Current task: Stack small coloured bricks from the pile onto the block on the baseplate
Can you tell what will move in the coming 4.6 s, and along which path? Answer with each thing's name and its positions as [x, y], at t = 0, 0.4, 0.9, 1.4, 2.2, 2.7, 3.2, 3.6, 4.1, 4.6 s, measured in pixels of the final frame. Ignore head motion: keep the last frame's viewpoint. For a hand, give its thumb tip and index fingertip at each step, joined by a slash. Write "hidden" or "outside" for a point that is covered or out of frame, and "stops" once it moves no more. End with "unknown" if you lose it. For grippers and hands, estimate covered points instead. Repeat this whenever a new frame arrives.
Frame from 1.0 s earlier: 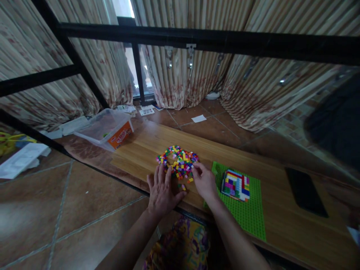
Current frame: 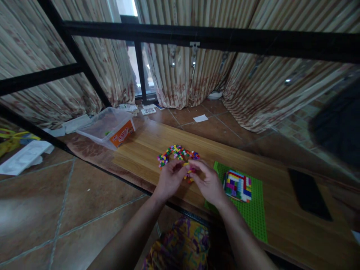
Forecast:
left hand: [189, 165]/[188, 165] [196, 178]/[194, 174] [191, 184]/[190, 181] [194, 187]/[191, 186] [183, 185]/[183, 179] [187, 181]/[188, 175] [183, 183]/[186, 176] [177, 171]/[176, 168] [192, 178]/[189, 178] [191, 179]/[191, 179]
right hand: [190, 173]/[187, 161] [192, 177]/[189, 171] [197, 175]/[189, 182] [195, 178]/[191, 186] [198, 170]/[194, 168] [195, 168]/[193, 164] [183, 163]/[182, 160] [184, 165]/[179, 159] [189, 177]/[189, 180] [194, 178]/[191, 181]

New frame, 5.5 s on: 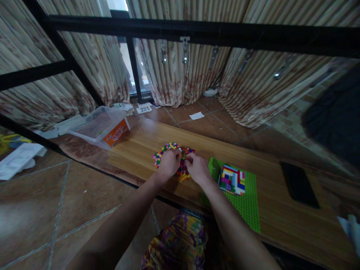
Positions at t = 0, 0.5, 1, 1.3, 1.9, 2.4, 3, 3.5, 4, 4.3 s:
small yellow brick: hidden hidden hidden hidden hidden hidden hidden [181, 157] [217, 197] [241, 192]
left hand: [178, 156]/[182, 159] [172, 154]/[175, 153] [163, 147]/[162, 141] [171, 147]/[174, 144] [153, 154]/[158, 151] [155, 163]/[159, 155] [156, 166]/[157, 157] [171, 163]/[170, 158] [197, 192]/[199, 187] [223, 205]/[225, 192]
right hand: [188, 160]/[184, 159] [195, 154]/[190, 153] [191, 147]/[188, 145] [185, 150]/[180, 149] [176, 160]/[172, 159] [167, 164]/[165, 163] [168, 161]/[164, 163] [181, 155]/[182, 154] [221, 202]/[218, 198] [247, 198]/[241, 196]

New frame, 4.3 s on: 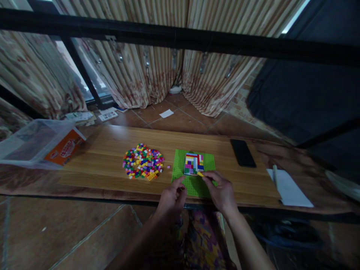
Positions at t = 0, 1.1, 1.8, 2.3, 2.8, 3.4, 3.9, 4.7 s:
left hand: [186, 190]/[188, 178] [192, 188]/[197, 173] [150, 185]/[151, 183] [154, 183]/[158, 177] [160, 176]/[163, 175] [193, 172]/[193, 171] stops
right hand: [204, 177]/[200, 177] [204, 175]/[199, 175] [228, 184]/[226, 182] [227, 181]/[224, 177] stops

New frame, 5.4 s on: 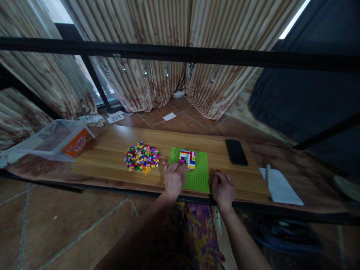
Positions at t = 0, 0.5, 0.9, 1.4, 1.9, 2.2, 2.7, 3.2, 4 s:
left hand: [185, 168]/[186, 167] [185, 168]/[185, 165] [186, 168]/[186, 166] [186, 164]/[186, 166] [186, 163]/[187, 165] [164, 167]/[167, 170] [102, 166]/[100, 164] [108, 154]/[103, 152] [109, 154]/[104, 152]
right hand: [217, 176]/[215, 174] [217, 176]/[215, 174] [217, 176]/[215, 174] [217, 176]/[215, 173] [217, 176]/[214, 174] [208, 178]/[205, 175] [182, 186]/[179, 184] [172, 181]/[171, 182] [149, 172]/[150, 175]

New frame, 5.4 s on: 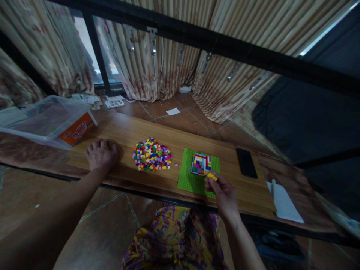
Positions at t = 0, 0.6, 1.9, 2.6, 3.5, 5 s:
long yellow brick: [212, 177] [201, 170] [197, 168] [196, 169] [169, 174] [169, 174]
right hand: [210, 178]/[209, 172] [199, 171]/[196, 166] [199, 169]/[197, 167] [199, 170]/[196, 168] [190, 167]/[188, 163] [159, 158]/[161, 157]

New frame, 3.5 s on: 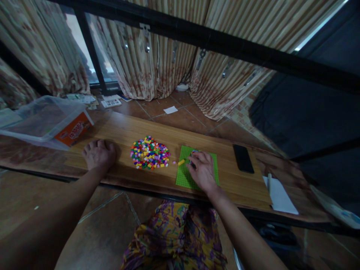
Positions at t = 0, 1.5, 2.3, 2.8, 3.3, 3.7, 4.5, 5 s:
right hand: [187, 164]/[186, 160] [157, 156]/[159, 155] [201, 157]/[199, 156] [200, 158]/[196, 159] [197, 159]/[196, 160] [199, 159]/[198, 161] [206, 152]/[205, 154] [189, 155]/[189, 159]

